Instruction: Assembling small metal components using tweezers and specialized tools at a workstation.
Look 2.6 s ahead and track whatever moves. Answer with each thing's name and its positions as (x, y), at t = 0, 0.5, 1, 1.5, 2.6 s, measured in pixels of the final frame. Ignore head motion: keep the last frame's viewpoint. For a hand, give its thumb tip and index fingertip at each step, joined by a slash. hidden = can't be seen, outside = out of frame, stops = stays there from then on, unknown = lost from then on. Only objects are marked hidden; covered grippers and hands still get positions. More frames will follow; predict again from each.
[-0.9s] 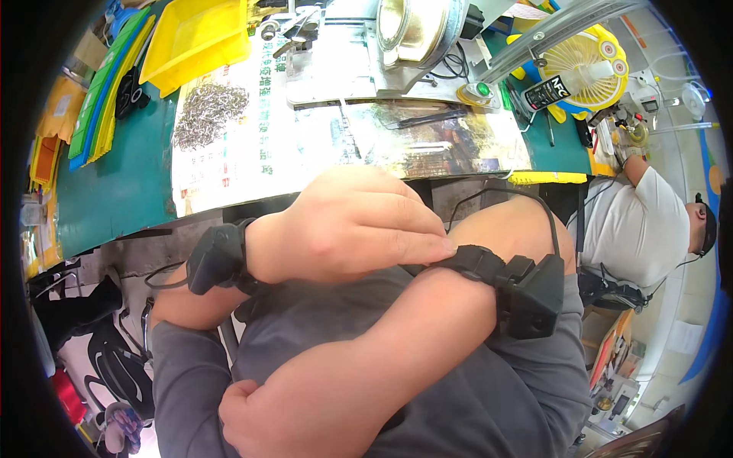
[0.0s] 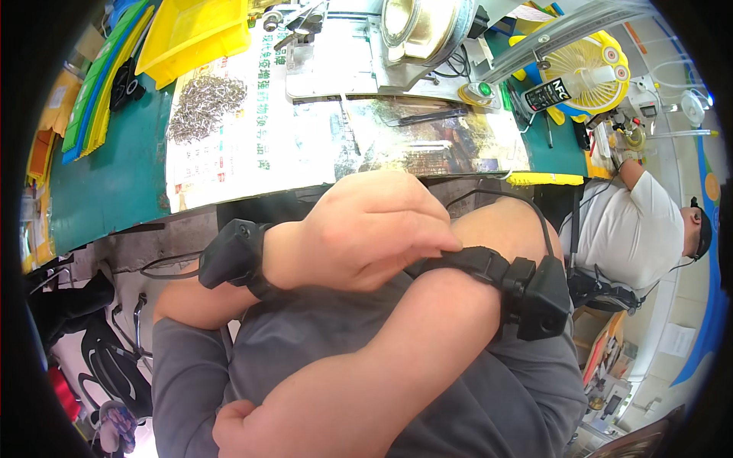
left hand: (429, 242)/(452, 238) (416, 251)/(444, 246) (255, 236)/(266, 203) outside (254, 317)/(347, 178)
right hand: (298, 431)/(293, 421) (297, 441)/(291, 432) (358, 248)/(363, 239) (401, 147)/(406, 146) (405, 152)/(413, 147)

